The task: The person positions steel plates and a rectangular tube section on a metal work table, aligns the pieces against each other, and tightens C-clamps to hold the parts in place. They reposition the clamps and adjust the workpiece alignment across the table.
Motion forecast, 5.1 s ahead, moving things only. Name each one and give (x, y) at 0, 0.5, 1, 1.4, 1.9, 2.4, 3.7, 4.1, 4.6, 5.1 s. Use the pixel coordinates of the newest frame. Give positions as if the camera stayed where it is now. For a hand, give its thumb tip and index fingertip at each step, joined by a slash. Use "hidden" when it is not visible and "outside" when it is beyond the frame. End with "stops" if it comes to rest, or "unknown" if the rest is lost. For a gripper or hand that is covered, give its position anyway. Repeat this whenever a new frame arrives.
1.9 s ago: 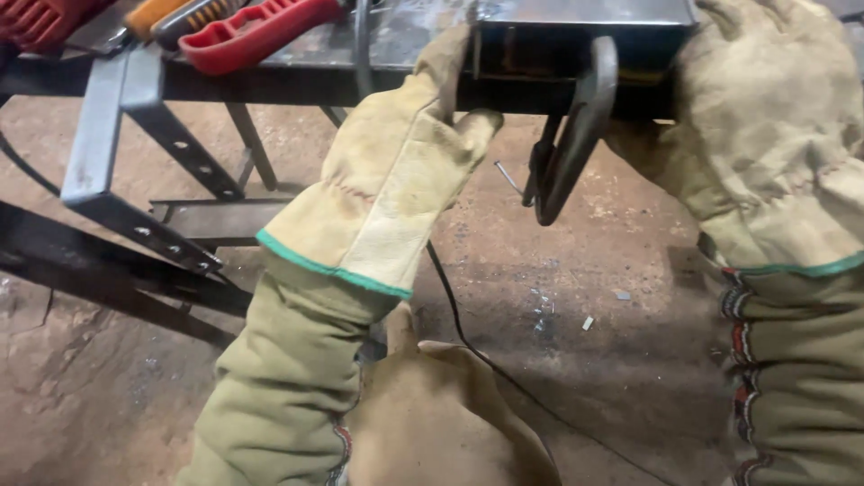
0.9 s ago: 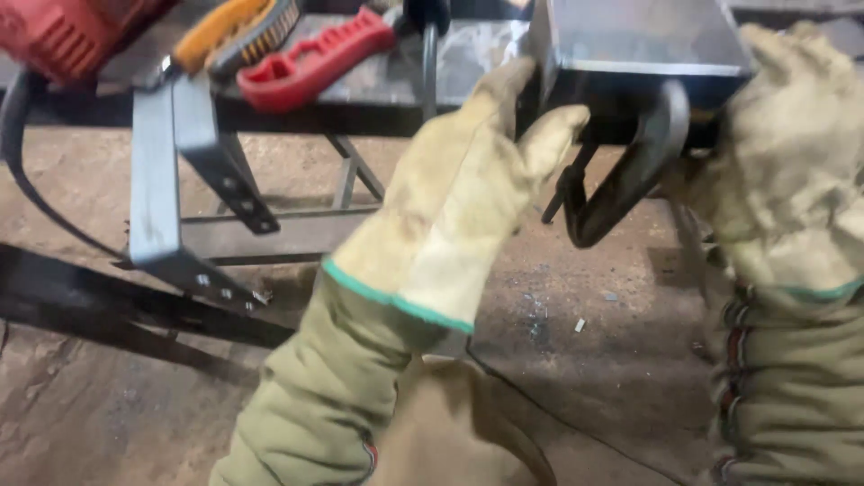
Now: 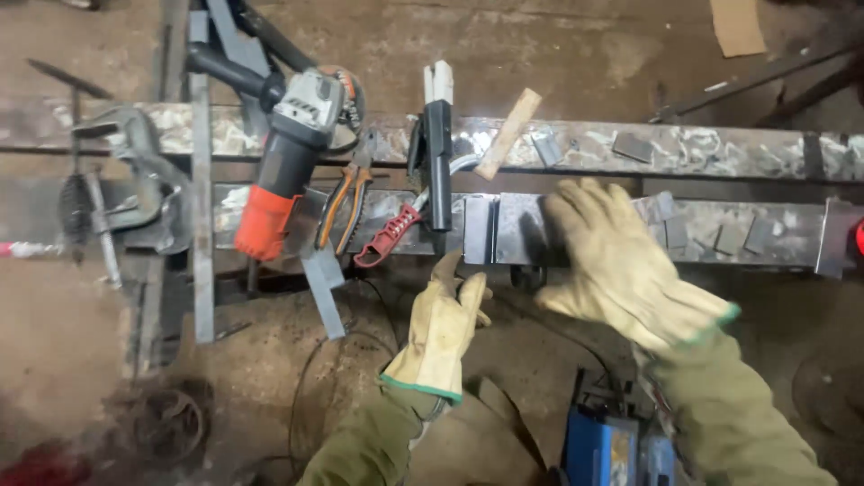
square steel plate: (531, 229) (534, 242) (533, 240) (535, 224) (653, 208) (653, 209) (658, 201) stops
rusty steel bar: (493, 229) (493, 229) (493, 229) (493, 229) (493, 229) (508, 240) (462, 271) (483, 260) (499, 250) (497, 254)
left hand: (478, 284)/(461, 252) (459, 351)/(445, 325) (468, 348)/(458, 328) (428, 334)/(446, 325) (515, 280)/(487, 288) (527, 234)/(496, 255) (467, 270)/(444, 294) (491, 247)/(467, 286) (511, 248)/(498, 273) (503, 252)/(485, 284)
right hand: (544, 302)/(557, 195) (552, 296)/(537, 200) (573, 295)/(536, 201) (572, 284)/(548, 190) (676, 270)/(674, 181) (670, 273)/(664, 191) (515, 264)/(515, 205) (543, 259)/(559, 195) (584, 296)/(591, 209) (563, 273)/(564, 194)

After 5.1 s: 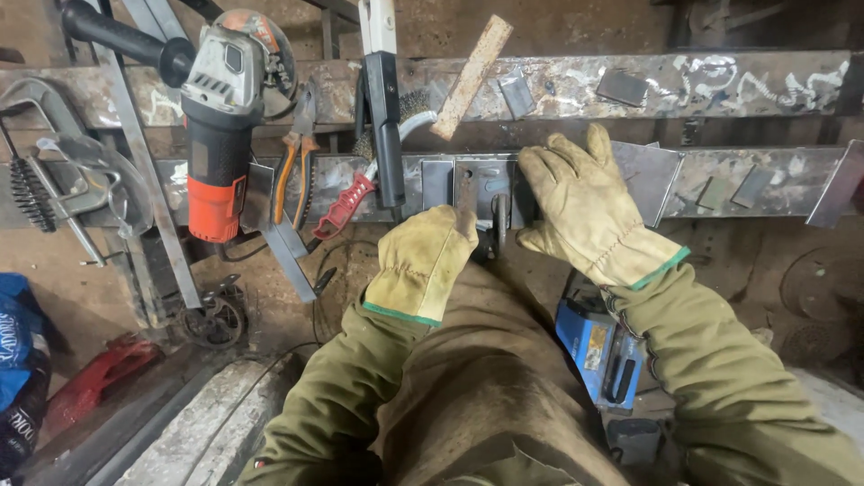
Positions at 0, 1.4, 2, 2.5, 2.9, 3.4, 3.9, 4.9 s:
gray steel bar: (521, 196) (521, 196) (521, 196) (521, 196) (521, 196) (522, 197) (520, 197) (527, 282)
left hand: (463, 215)/(447, 245) (462, 208)/(445, 243) (464, 215)/(438, 241) (475, 239)/(483, 225) (472, 215)/(456, 234) (469, 215)/(435, 239) (468, 227)/(455, 243) (515, 297)/(517, 297)
right hand: (524, 241)/(529, 152) (567, 248)/(609, 165) (560, 260)/(589, 170) (561, 259)/(590, 175) (558, 265)/(579, 175) (529, 244)/(529, 159) (524, 242)/(530, 158) (554, 353)/(571, 240)

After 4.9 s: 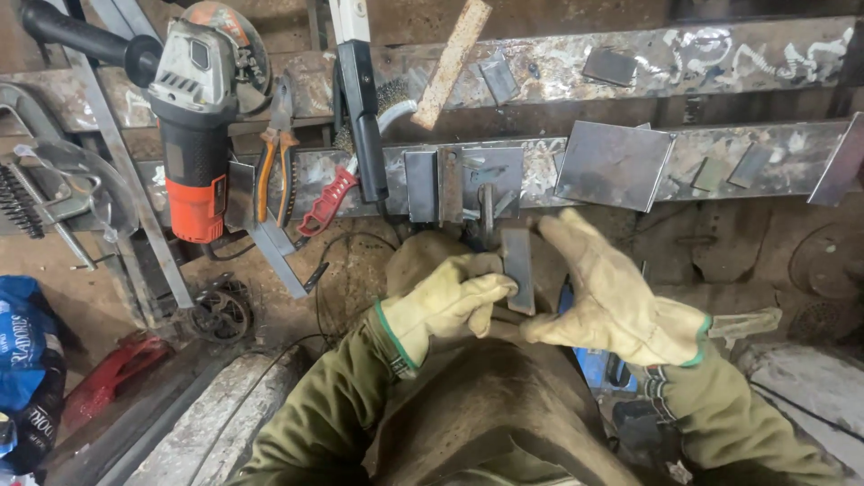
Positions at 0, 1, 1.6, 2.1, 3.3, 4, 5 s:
gray steel bar: (518, 270) (562, 275) (562, 280) (562, 280) (561, 276) (593, 275) (566, 251)
left hand: (504, 286)/(507, 286) (506, 229)/(489, 207) (505, 212)/(478, 197) (519, 217)/(478, 206) (528, 230)/(486, 182) (514, 157)/(505, 146) (504, 231)/(487, 191)
right hand: (540, 344)/(557, 227) (542, 331)/(563, 226) (546, 329)/(571, 231) (544, 324)/(572, 231) (543, 326)/(571, 227) (566, 325)/(612, 229) (552, 297)/(584, 201)

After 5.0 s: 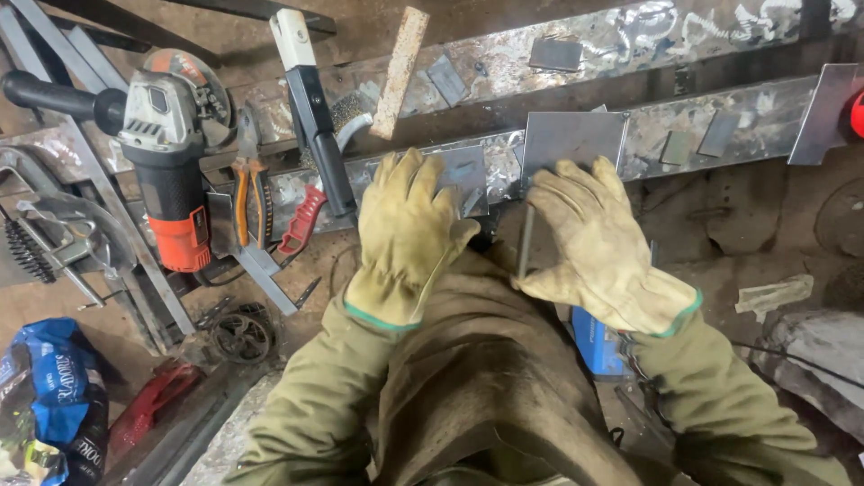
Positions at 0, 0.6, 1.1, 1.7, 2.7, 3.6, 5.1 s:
rusty steel bar: (421, 189) (421, 189) (421, 189) (421, 189) (378, 198) (378, 230) (374, 239)
gray steel bar: (525, 243) (466, 188) (466, 187) (467, 185) (449, 175) stops
left hand: (469, 231)/(447, 194) (421, 234)/(400, 217) (413, 234)/(391, 221) (400, 230)/(378, 230) (379, 220)/(373, 240) (373, 251)/(352, 276) (366, 265)/(359, 279)
right hand: (520, 290)/(537, 193) (471, 231)/(464, 140) (467, 237)/(467, 138) (477, 238)/(469, 136) (440, 288)/(441, 216) (417, 235)/(424, 210) (419, 240)/(421, 219)

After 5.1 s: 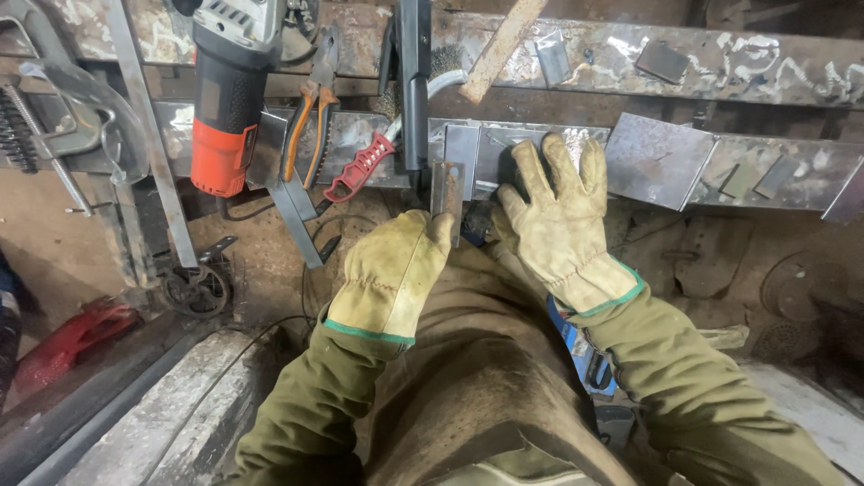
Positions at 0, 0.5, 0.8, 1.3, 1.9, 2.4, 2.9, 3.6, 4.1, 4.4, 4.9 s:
rusty steel bar: (447, 203) (448, 204) (448, 204) (449, 204) (448, 206) (453, 203) (493, 169) (492, 157) (510, 158) stops
left hand: (449, 226)/(425, 241) (445, 220)/(426, 250) (447, 218)/(425, 247) (450, 221)/(428, 244) (444, 221)/(429, 243) (448, 215)/(427, 245) (482, 197)/(459, 218) (495, 171)/(474, 199) (518, 197)/(475, 220) (493, 225)/(457, 233) (487, 226)/(452, 240)
right hand: (498, 215)/(506, 194) (502, 237)/(509, 205) (498, 239)/(509, 215) (489, 231)/(509, 186) (486, 195)/(521, 137) (489, 201)/(521, 144) (522, 199)/(570, 151) (551, 233)/(587, 185) (650, 226)/(728, 139) (640, 220)/(715, 122) (651, 225)/(698, 122)

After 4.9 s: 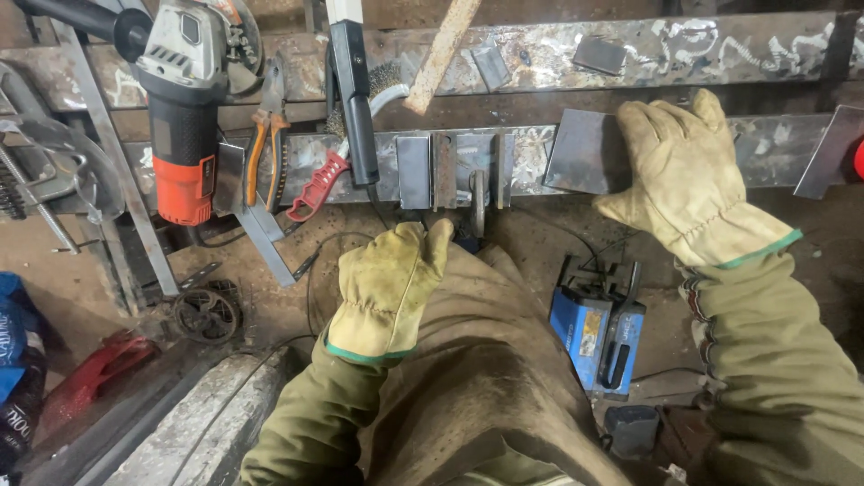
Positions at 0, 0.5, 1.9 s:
square steel plate: (599, 154) (531, 180) (470, 171)
left hand: (439, 236)/(411, 252) (449, 226)/(447, 202) (430, 210)/(423, 206)
right hand: (603, 214)/(625, 109) (528, 242)/(551, 129) (484, 232)/(483, 123)

